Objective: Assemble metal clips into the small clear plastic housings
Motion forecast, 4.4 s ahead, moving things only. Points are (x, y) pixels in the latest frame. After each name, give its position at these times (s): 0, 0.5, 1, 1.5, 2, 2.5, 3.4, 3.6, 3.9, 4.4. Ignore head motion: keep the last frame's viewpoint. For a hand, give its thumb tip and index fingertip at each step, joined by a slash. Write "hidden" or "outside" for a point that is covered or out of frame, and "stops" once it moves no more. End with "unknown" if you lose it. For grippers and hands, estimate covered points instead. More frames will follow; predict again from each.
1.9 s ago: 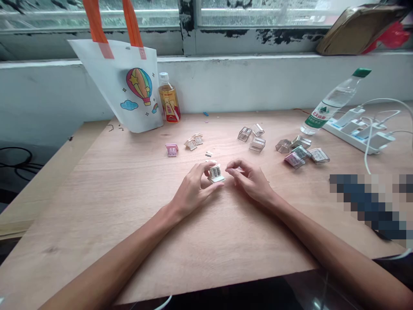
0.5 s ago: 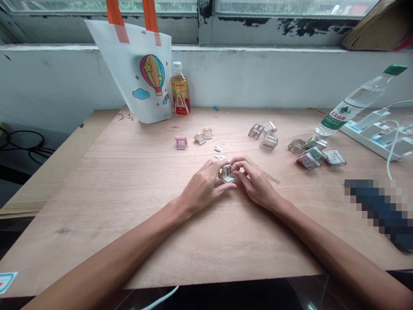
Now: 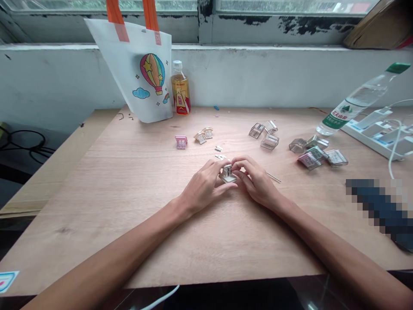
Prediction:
pale green sharpener body: (228, 173) (228, 174) (228, 174) (228, 171) (229, 171) (229, 171) (230, 171) (231, 171) (233, 172) (235, 178)
purple and red screwdriver: (268, 175) (268, 175) (268, 175) (252, 164) (267, 155) (256, 160) (249, 163) (250, 161) (250, 162) (245, 156)
left hand: (236, 187)/(234, 164) (236, 187)/(234, 165) (237, 189)/(235, 165) (233, 183)/(234, 164) (233, 182)/(231, 165) (232, 181)/(229, 168) (232, 181)/(232, 166) (233, 181)/(233, 171) (233, 180)/(234, 174) (232, 181)/(234, 178)
right hand: (237, 171)/(233, 173) (237, 172)/(233, 175) (236, 171)/(233, 171) (248, 159)/(246, 154) (266, 153)/(268, 147) (258, 165)/(264, 158) (252, 171)/(254, 155) (250, 170)/(257, 153) (251, 169)/(259, 152) (252, 161)/(249, 158)

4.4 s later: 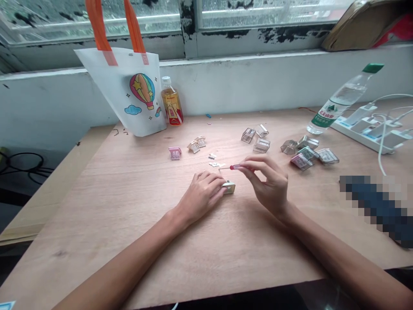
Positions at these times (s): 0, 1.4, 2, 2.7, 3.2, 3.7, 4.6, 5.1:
pale green sharpener body: (228, 187) (218, 181) (220, 181) (257, 163) (287, 159) stops
purple and red screwdriver: (233, 167) (226, 194) stops
clear plastic sharpener cover: (261, 146) (258, 146) (223, 178) (258, 161) (287, 158) stops
pink sharpener body: (175, 153) (175, 153) (175, 153) (175, 153) (175, 153) (184, 147) (216, 153) (216, 155)
left hand: (226, 190)/(229, 186) (220, 191)/(220, 175) (220, 189)/(222, 172) (215, 182)/(213, 159) (180, 159)/(175, 145) (181, 146)/(184, 152) (218, 156)/(217, 158) (220, 162)/(218, 150)
right hand: (242, 170)/(238, 167) (256, 149)/(259, 141) (226, 187)/(219, 173) (257, 170)/(259, 158) (237, 173)/(232, 172) (212, 162)/(210, 152) (220, 154)/(218, 151) (220, 155)/(215, 155)

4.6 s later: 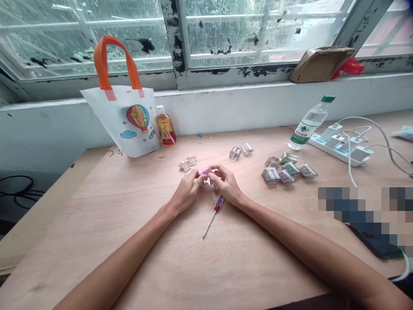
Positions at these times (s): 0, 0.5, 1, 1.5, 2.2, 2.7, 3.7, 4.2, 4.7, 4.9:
pink sharpener body: (205, 173) (205, 175) (202, 177) (202, 177) (204, 178) (204, 178) (205, 181) (210, 183) stops
left hand: (206, 176)/(207, 178) (209, 182)/(208, 170) (209, 183)/(208, 173) (209, 183)/(208, 170) (209, 185)/(207, 175) (202, 180)/(207, 172) (205, 186)/(213, 177) (207, 190)/(217, 180) (206, 190)/(217, 183) (206, 189)/(214, 182)
right hand: (208, 175)/(206, 172) (208, 176)/(204, 175) (206, 178)/(202, 174) (207, 178)/(203, 175) (206, 178)/(210, 178) (206, 175)/(203, 176) (208, 176)/(198, 176) (211, 174)/(206, 179) (212, 175)/(207, 176) (213, 172)/(207, 173)

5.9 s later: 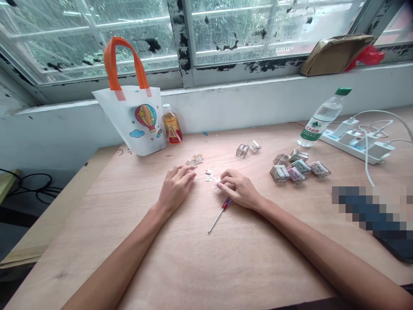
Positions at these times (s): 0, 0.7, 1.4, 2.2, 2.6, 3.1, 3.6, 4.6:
pink sharpener body: (196, 182) (184, 177) stops
small metal blade: hidden hidden hidden (230, 184) (223, 188) (218, 184) stops
left hand: (193, 178)/(197, 177) (221, 198)/(217, 187) (215, 190)/(214, 183) (217, 193)/(218, 186) (221, 189)/(221, 185) (217, 186)/(216, 187) (221, 193)/(220, 182) (221, 191)/(217, 182)
right hand: (218, 185)/(220, 191) (219, 180)/(227, 191) (222, 181)/(222, 183) (230, 180)/(231, 182) (226, 191)/(224, 191) (221, 186)/(221, 186) (225, 184)/(228, 189) (223, 184)/(221, 188)

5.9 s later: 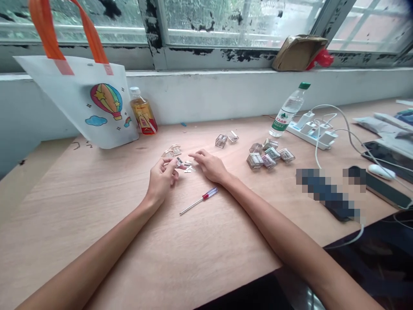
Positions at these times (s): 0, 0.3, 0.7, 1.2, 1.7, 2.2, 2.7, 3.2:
small clear blade holder: (181, 162) (179, 162) (184, 166) (182, 169) (172, 164) (165, 163) (168, 161) (193, 187)
left hand: (180, 160)/(177, 164) (179, 160)/(177, 164) (186, 162)/(181, 165) (186, 165)/(187, 167) (175, 160)/(176, 161) (168, 159)/(169, 160) (174, 159)/(174, 160) (197, 178)/(193, 188)
right hand: (195, 162)/(188, 157) (213, 168)/(203, 165) (217, 172)/(206, 166) (275, 243)/(262, 221) (266, 230)/(252, 209) (190, 160)/(189, 159) (183, 162)/(185, 164) (226, 162)/(225, 166)

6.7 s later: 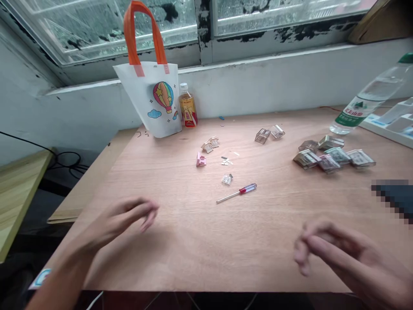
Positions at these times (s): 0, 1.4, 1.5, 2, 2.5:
small clear blade holder: (227, 179) (227, 172) (227, 172) (228, 172) (229, 167)
left hand: (162, 196)/(167, 205) (233, 180)/(234, 175) (233, 181)/(234, 174) (230, 178)/(232, 171) (233, 175)/(237, 166)
right hand: (291, 229)/(285, 232) (245, 172)/(233, 169) (247, 163)/(238, 160) (246, 157)/(243, 156) (248, 155)/(249, 157)

